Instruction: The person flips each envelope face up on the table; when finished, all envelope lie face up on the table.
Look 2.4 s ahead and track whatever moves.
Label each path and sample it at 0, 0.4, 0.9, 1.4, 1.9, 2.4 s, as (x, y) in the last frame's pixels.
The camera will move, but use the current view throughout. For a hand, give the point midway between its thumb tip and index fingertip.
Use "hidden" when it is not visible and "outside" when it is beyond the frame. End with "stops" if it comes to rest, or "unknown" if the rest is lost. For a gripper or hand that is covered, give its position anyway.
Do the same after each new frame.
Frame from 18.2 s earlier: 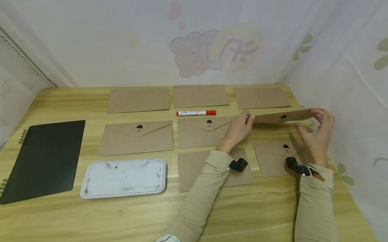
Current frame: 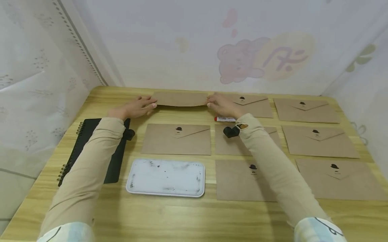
brown paper envelope: (180, 99) (181, 97) (180, 94) (179, 92) (182, 90) (182, 90)
left hand: (151, 103) (148, 96) (148, 95) (147, 94) (152, 97) (151, 79)
right hand: (203, 103) (206, 91) (202, 89) (199, 86) stops

